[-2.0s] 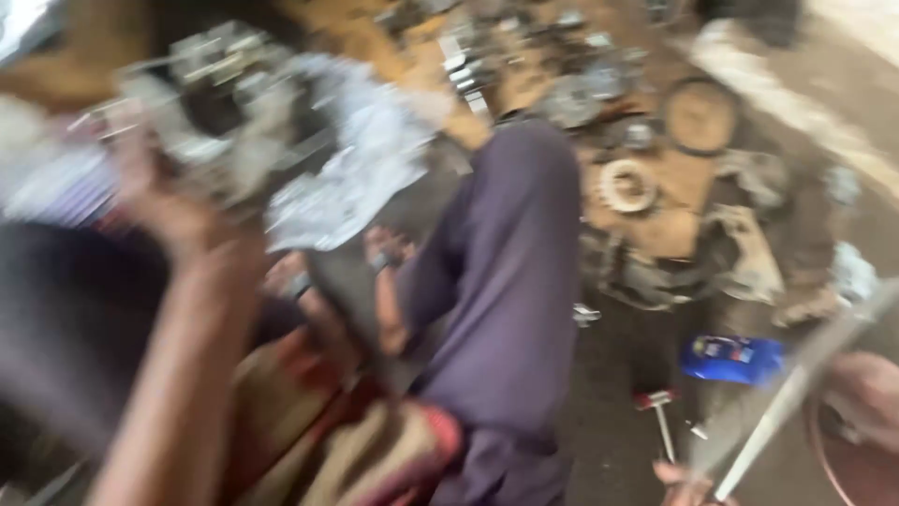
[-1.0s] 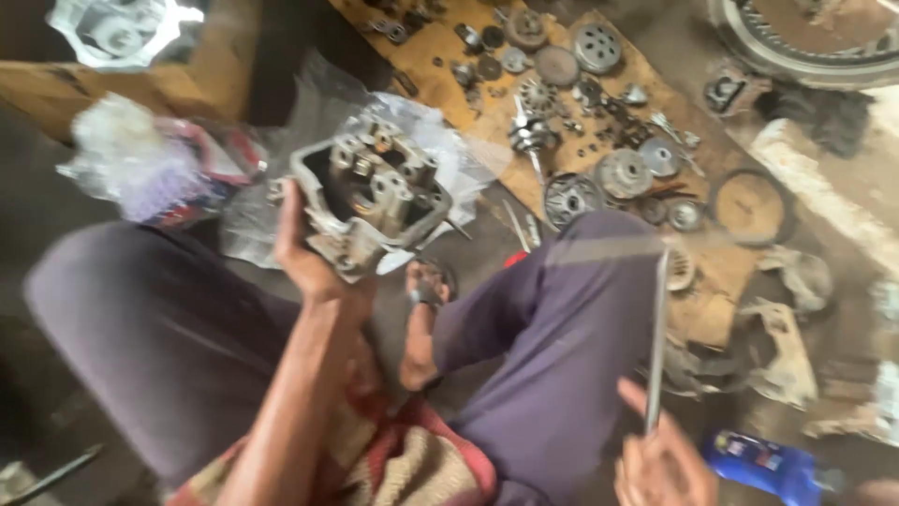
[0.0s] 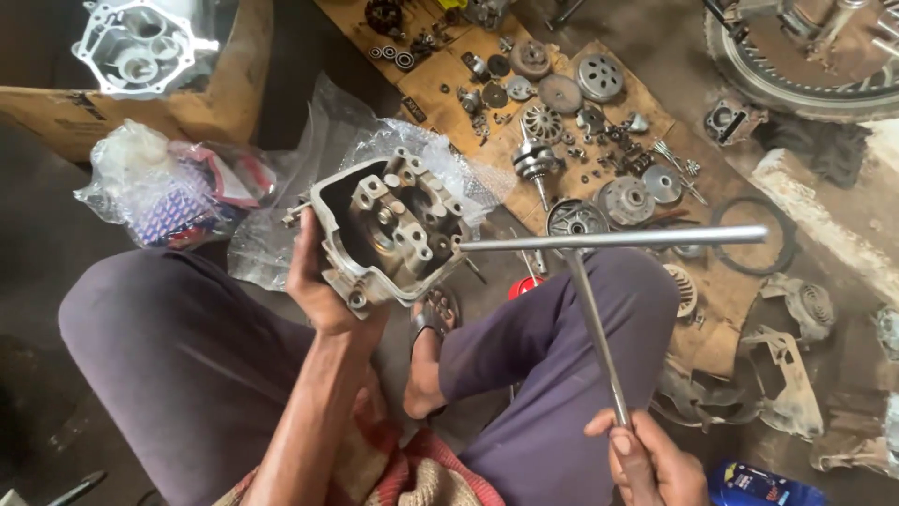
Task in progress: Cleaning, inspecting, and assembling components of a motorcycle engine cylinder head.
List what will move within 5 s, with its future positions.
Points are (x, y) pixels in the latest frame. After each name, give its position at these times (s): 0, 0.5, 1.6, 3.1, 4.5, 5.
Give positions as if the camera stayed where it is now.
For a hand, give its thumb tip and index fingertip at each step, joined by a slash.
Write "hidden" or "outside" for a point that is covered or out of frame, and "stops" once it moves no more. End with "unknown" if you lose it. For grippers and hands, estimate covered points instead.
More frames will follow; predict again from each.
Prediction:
metal cylinder head: (386, 229) (390, 233) (387, 238) (385, 233) (389, 223) (430, 240)
T-handle socket wrench: (593, 323) (583, 341) (625, 342) (694, 343) hidden hidden
left hand: (300, 218)/(340, 192) (304, 224)/(343, 197) (301, 224)/(333, 200) (294, 223)/(327, 204) (304, 223)/(352, 193) (327, 244)/(400, 207)
right hand: (627, 436)/(604, 421) (633, 464)/(611, 432) (612, 441)/(603, 417) (616, 465)/(595, 432) unknown

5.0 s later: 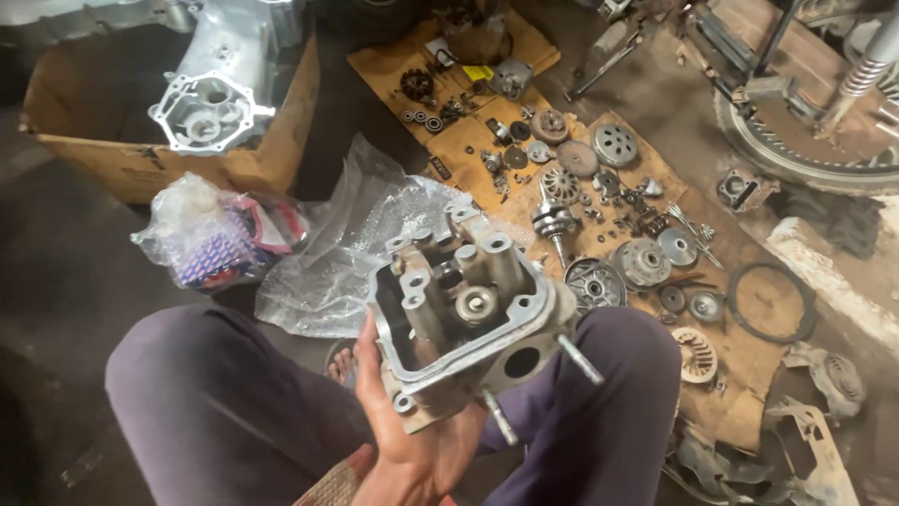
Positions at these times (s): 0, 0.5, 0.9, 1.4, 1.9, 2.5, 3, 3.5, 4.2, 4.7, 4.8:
metal cylinder head: (461, 316) (480, 342) (554, 412) (589, 442) (596, 437) (671, 456) (645, 442) (579, 327) (519, 272) (397, 283) (371, 308)
red and beige cloth rag: (334, 485) (334, 485) (334, 485) (334, 485) (334, 485) (334, 485) (334, 485) (334, 485) (334, 485) outside outside
left hand: (364, 316)/(434, 283) (383, 343)/(473, 310) (426, 369)/(487, 345) (445, 374)/(505, 351) (505, 331)/(549, 332) (621, 350)/(658, 367) (602, 331)/(633, 340) (505, 296)/(523, 311) (435, 243)/(458, 231) (352, 267)/(368, 245) (328, 294)/(312, 261)

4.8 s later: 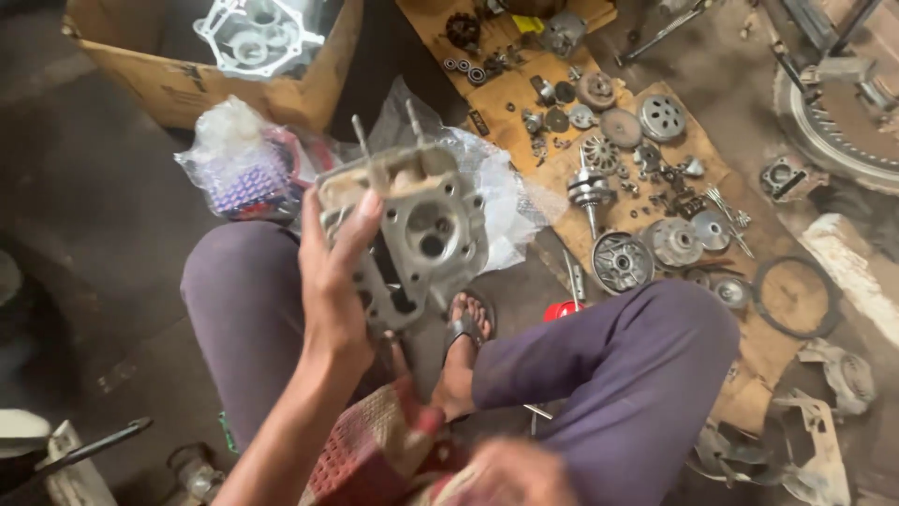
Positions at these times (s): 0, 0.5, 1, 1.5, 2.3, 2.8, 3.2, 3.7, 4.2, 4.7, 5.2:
metal cylinder head: (403, 232) (398, 357) (408, 359) (346, 263) (449, 221) (420, 224) (396, 221) (400, 252) (406, 242) (386, 239) (386, 239)
red and beige cloth rag: (386, 453) (419, 479) (455, 442) (445, 457) (408, 351) hidden hidden hidden hidden hidden hidden
dark thin metal pin: hidden hidden hidden hidden hidden hidden hidden hidden hidden (581, 208) (402, 251)
left hand: (368, 210)/(344, 182) (417, 376)/(362, 310) (441, 381)/(366, 320) (395, 293)/(297, 211) (358, 226)/(461, 256) (439, 252)/(404, 205) (399, 244)/(409, 204) (380, 258)/(422, 244) (392, 252)/(417, 222) (367, 256)/(366, 245) (386, 264)/(381, 244)
right hand: (489, 467)/(483, 457) (459, 456)/(449, 420) (458, 388)/(463, 375) (547, 466)/(519, 431) (480, 224)/(442, 209) (419, 240)/(441, 231) (425, 269)/(438, 248) (628, 237)/(618, 225) (640, 247)/(637, 247) (580, 202)/(581, 195) (401, 255)/(404, 251)

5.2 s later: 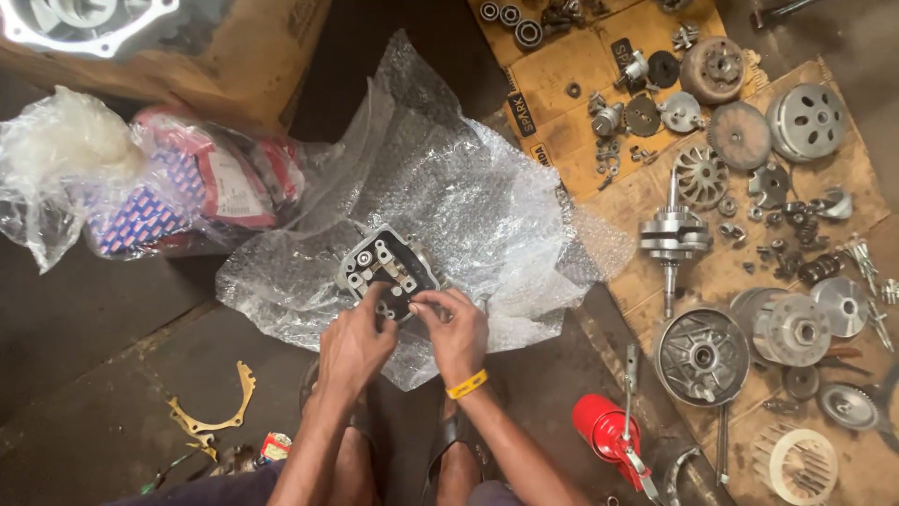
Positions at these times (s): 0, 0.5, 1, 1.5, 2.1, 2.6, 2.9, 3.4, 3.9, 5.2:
small bubble wrap pouch: hidden hidden hidden (535, 292) (536, 300) (548, 313) (540, 322) (545, 316) (523, 316) (511, 326)
dark thin metal pin: (413, 302) (417, 296) (456, 307) (496, 319) stops
left hand: (388, 321)/(385, 284) (392, 323)/(384, 283) (393, 325)/(388, 283) (398, 329)/(400, 307) (489, 362)/(491, 331) (521, 325)/(518, 326) (508, 303)/(504, 318) (505, 312)/(505, 306) (498, 305)/(499, 278) (478, 298)/(474, 295)
right hand: (411, 310)/(416, 301) (415, 302)/(426, 293) (424, 325)/(421, 299) (488, 386)/(479, 361) (550, 307)/(565, 288) (567, 329)/(575, 305) (567, 332)/(571, 317) (576, 327)/(581, 303) (550, 331)/(555, 322) (534, 349)/(541, 325)

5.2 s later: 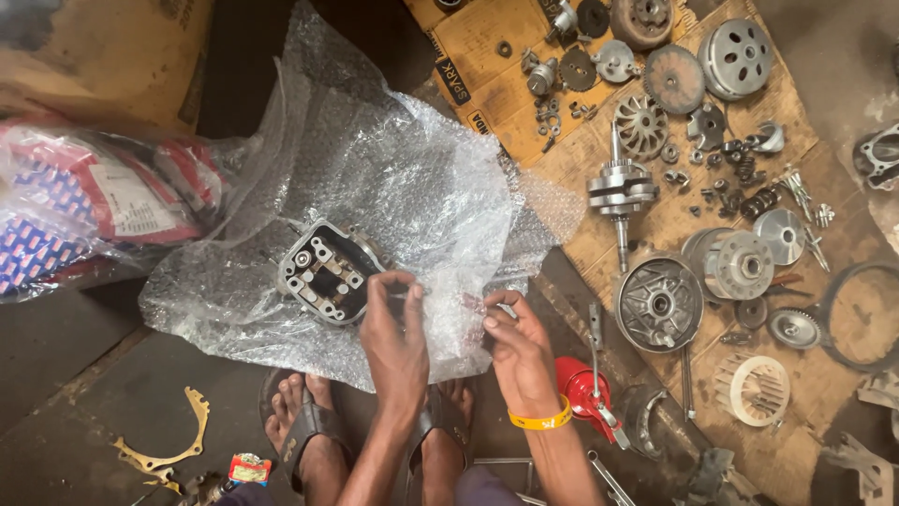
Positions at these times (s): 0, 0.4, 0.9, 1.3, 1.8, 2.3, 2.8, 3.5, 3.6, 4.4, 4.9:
small bubble wrap pouch: (455, 312) (472, 340) (475, 339) (465, 327) (462, 292) (459, 295) (472, 297) (532, 105) (572, 94) stops
red oil can: (583, 389) (583, 389) (583, 389) (583, 389) (583, 389) (583, 389) (583, 389) (583, 389) (583, 389) (570, 360) (577, 350)
small steel engine valve: hidden hidden hidden hidden hidden hidden hidden (530, 270) (518, 261) (416, 250) (409, 292)
left hand: (416, 288)/(412, 284) (455, 320)/(454, 306) (467, 316)/(463, 303) (456, 300)/(448, 292) (451, 266)/(446, 253) (410, 221)/(382, 187) (455, 285)/(451, 282) (500, 186)/(502, 160) (512, 253)/(519, 234) (418, 233)/(429, 229) (413, 279)/(431, 268)
right hand: (485, 329)/(490, 302) (484, 339)/(493, 317) (489, 335)/(489, 313) (475, 327)/(481, 302) (469, 290)/(479, 268) (479, 292)/(475, 274) (479, 294)/(476, 274) (547, 271)/(530, 255) (575, 267)/(530, 249) (589, 403)/(614, 380) (610, 364)/(602, 358)

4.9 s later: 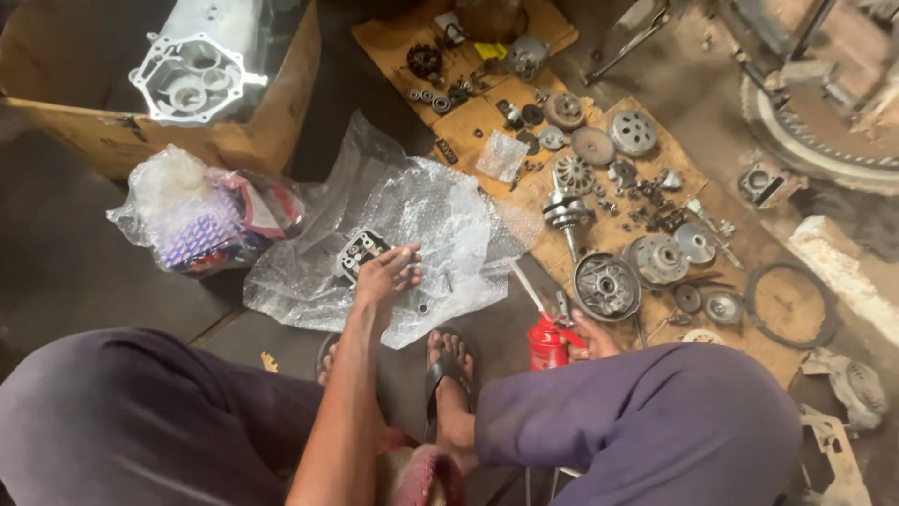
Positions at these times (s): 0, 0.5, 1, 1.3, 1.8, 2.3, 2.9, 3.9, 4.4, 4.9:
red oil can: (548, 342) (526, 297) (471, 355) (472, 355) (469, 355) (470, 354) (470, 354) (545, 332) stops
small steel engine valve: (407, 261) (400, 259) (400, 258) (401, 259) (399, 259) (401, 257) (402, 258) (397, 277) stops
left hand: (408, 249)/(420, 248) (392, 247)/(405, 246) (393, 247)/(408, 247) (395, 248)/(411, 249) (392, 249)/(408, 249) (393, 247)/(410, 248) (395, 248)/(410, 248) (388, 265)/(403, 266) (390, 272)/(405, 274) (397, 278)/(405, 290)
right hand: (570, 343)/(568, 346) (544, 296)/(544, 307) (485, 353)/(489, 369) (486, 353)/(488, 368) (484, 354)/(484, 369) (483, 355)/(482, 367) (482, 355)/(481, 366) (551, 336)/(542, 339) (492, 282)/(493, 271) (405, 288)/(404, 274)

